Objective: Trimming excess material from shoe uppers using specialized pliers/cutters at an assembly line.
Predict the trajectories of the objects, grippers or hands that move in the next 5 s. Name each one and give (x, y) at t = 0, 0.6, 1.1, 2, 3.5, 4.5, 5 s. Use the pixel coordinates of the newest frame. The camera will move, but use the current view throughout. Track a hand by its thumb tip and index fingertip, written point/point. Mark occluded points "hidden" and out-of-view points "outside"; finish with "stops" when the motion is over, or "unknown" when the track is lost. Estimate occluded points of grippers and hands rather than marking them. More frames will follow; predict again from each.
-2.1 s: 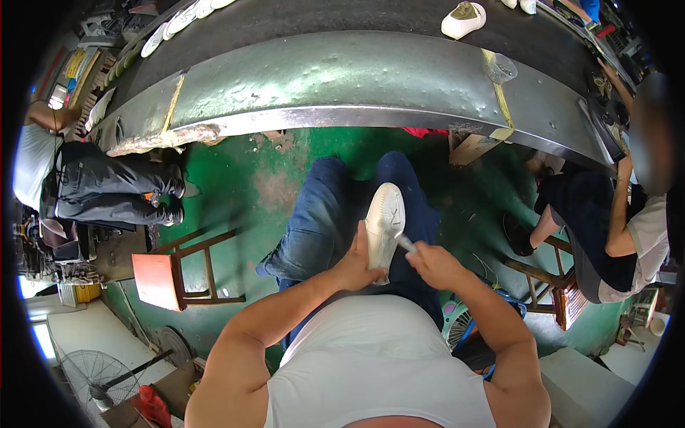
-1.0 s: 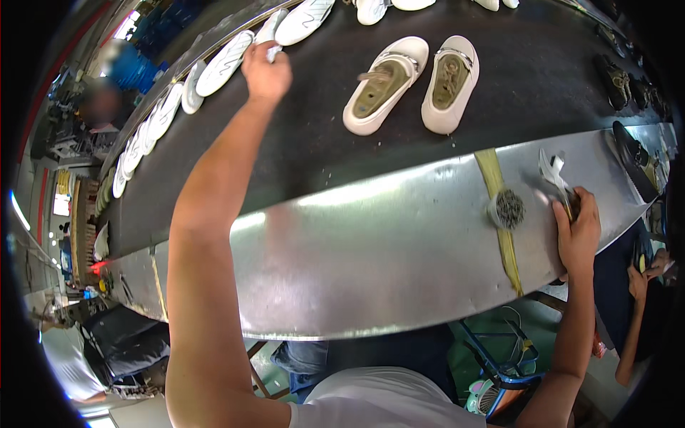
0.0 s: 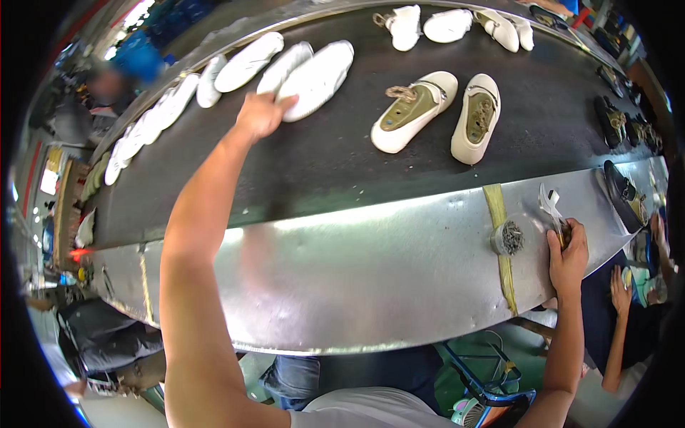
metal lasting pliers: (554, 214) (555, 238) (393, 378) (358, 373) (386, 391) (388, 406) (379, 404)
white loafer marked 2: (318, 80) (241, 289) (325, 393) (361, 398) (362, 394) (375, 388) (370, 377)
white loafer marked 2: (284, 71) (180, 310) (198, 346) stops
left hand: (296, 97)/(274, 108) (246, 305)/(208, 266) (331, 385)/(308, 339) (364, 388)/(353, 361) (357, 373)/(356, 355) (372, 413)/(363, 377) (344, 382)/(353, 367)
right hand: (554, 234)/(567, 222) (545, 261)/(561, 246) (375, 406)/(385, 384) (371, 388)/(368, 374) (393, 412)/(398, 405) (407, 415)/(403, 399) (394, 414)/(397, 406)

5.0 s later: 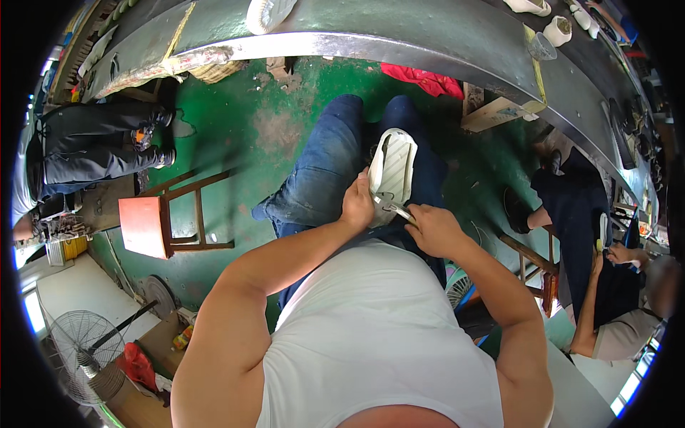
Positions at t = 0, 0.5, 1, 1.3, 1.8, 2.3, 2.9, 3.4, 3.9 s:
metal lasting pliers: (397, 209) (417, 189) (415, 171) (404, 198) (449, 200) (420, 210) (403, 200) (416, 180) (408, 189)
white loafer marked 2: (392, 175) (401, 177) (400, 178) (396, 183) (408, 156) (400, 187) (391, 181) stops
left hand: (364, 172)/(370, 168) (388, 190)/(388, 163) (390, 204)/(399, 174) (384, 216)/(374, 172) (429, 150)/(426, 113) (377, 206)/(379, 193) (382, 177)/(378, 160) (392, 184)/(379, 155) (387, 186)/(391, 154)
right hand: (412, 227)/(417, 218) (429, 203)/(435, 195) (422, 183)/(435, 186) (413, 211)/(424, 215) (438, 221)/(436, 209) (432, 235)/(428, 210) (408, 220)/(417, 217) (420, 204)/(426, 206) (402, 205)/(402, 210)

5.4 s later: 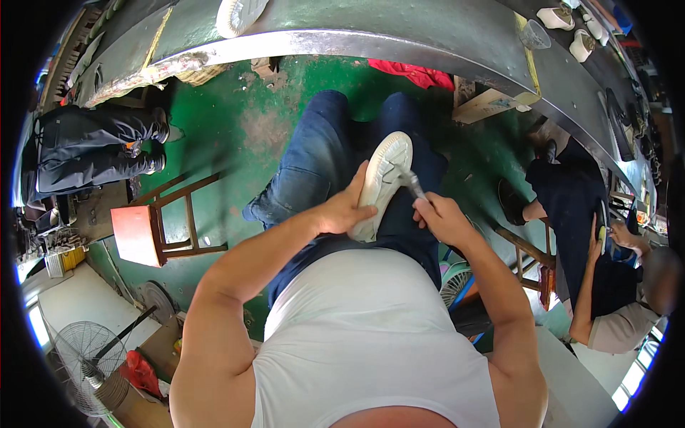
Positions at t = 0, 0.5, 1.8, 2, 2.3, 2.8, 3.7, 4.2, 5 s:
metal lasting pliers: (414, 186) (423, 185) (428, 182) (426, 180) (426, 185) (406, 194) (385, 176) (387, 166) (387, 167)
white loafer marked 2: (382, 184) (370, 188) outside outside stops
white loafer marked 2: (242, 15) (242, 15) (233, 18) (233, 18) (255, 45) (361, 176) stops
left hand: (375, 211)/(364, 161) (382, 198)/(383, 166) outside outside outside (360, 138)/(363, 115) (360, 136)/(358, 120) (364, 138)/(368, 121) (358, 144)/(362, 126)
right hand: (416, 202)/(418, 210) (428, 201)/(423, 194) (437, 188)/(416, 196) (434, 184)/(414, 194) (434, 188)/(415, 196) (406, 221)/(402, 205) (381, 197)/(373, 196) (387, 183)/(378, 187) (390, 189)/(394, 177)

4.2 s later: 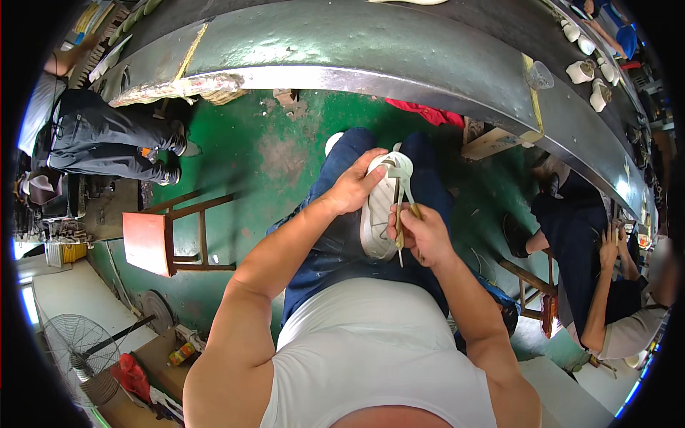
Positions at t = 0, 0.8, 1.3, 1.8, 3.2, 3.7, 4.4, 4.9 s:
metal lasting pliers: (402, 195) (402, 197) (418, 205) (432, 146) (401, 239) (409, 229) (404, 227) (431, 211)
white loafer marked 2: (382, 208) (378, 209) (382, 210) (387, 210) (397, 212) (403, 212) (396, 204) (401, 205)
left hand: (382, 169)/(386, 154) (376, 175)/(380, 158) (389, 168)/(392, 160) (394, 181)/(400, 161) (390, 246)/(388, 202) (392, 247)/(388, 200) (371, 195)/(377, 194) (394, 218)/(404, 189)
right hand: (403, 211)/(394, 214) (404, 217)/(408, 206) (421, 224)/(424, 224) (432, 165)/(420, 168) (420, 256)/(420, 247) (443, 250)/(438, 234) (418, 251)/(424, 242) (434, 234)/(441, 235)

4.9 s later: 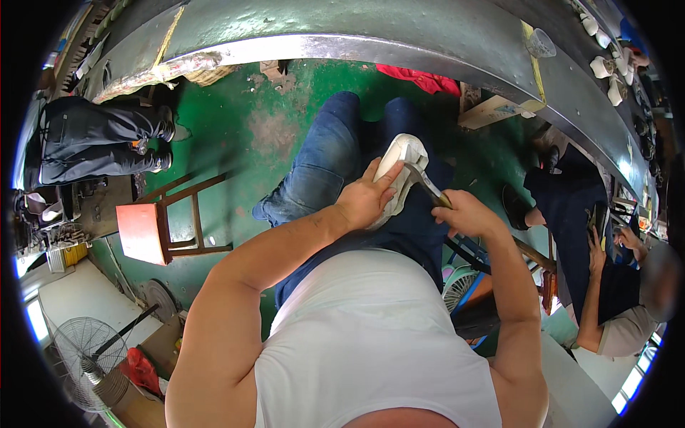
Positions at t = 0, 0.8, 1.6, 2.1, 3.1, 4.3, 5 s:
metal lasting pliers: (428, 185) (421, 196) (424, 206) (426, 193) (425, 193) (422, 183) (405, 217)
white loafer marked 2: (397, 179) (391, 180) (392, 188) (395, 189) (393, 185) (390, 191) (390, 189)
left hand: (389, 192)/(400, 162) (380, 214)/(369, 168) (386, 187)/(380, 177) (388, 179)/(382, 178) (401, 183)/(398, 160) (408, 187)/(396, 168) (407, 183)/(397, 166)
right hand: (431, 210)/(439, 211) (418, 220)/(420, 216) (431, 234)/(431, 218) (438, 217)/(445, 222) (438, 214)/(435, 204) (431, 202)/(439, 205) (419, 233)/(422, 220)

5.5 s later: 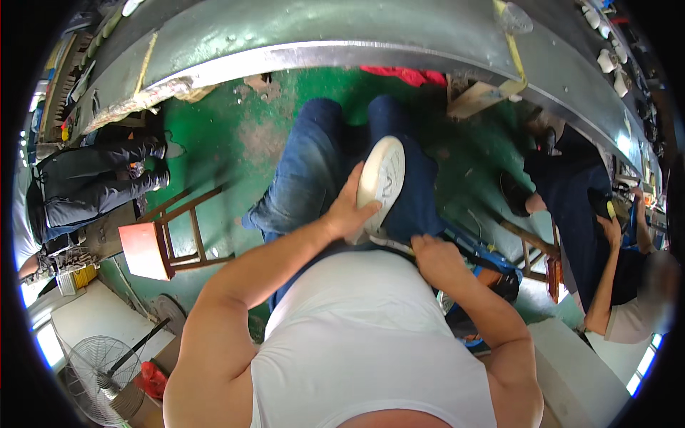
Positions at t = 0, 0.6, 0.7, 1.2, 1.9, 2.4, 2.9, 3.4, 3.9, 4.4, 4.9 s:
metal lasting pliers: (392, 244) (410, 182) (448, 131) (555, 64) (562, 86) (555, 67) (428, 155) (394, 201) (373, 172) (380, 160) (401, 167)
white loafer marked 2: (378, 187) (370, 190) (359, 175) outside outside stops
white loafer marked 5: hidden hidden outside outside outside outside (267, 24) (347, 179) (341, 179) (348, 177) (356, 177)
white loafer with loose edges: hidden hidden outside outside outside outside (215, 28) stops
left hand: (378, 209)/(362, 168) (362, 223)/(361, 175) (335, 206)/(353, 166) outside outside outside outside (352, 158)/(344, 124) (344, 149)/(344, 122) (350, 142)/(353, 120) (364, 137)/(369, 120)
right hand: (418, 255)/(419, 246) (420, 198)/(431, 195) (460, 161)/(471, 149) (554, 76)/(568, 79) (560, 95)/(573, 98) (555, 80)/(569, 83) (428, 175)/(420, 178) (394, 230)/(392, 223) (374, 198)/(366, 198) (383, 183)/(389, 185) (404, 189)/(413, 195)

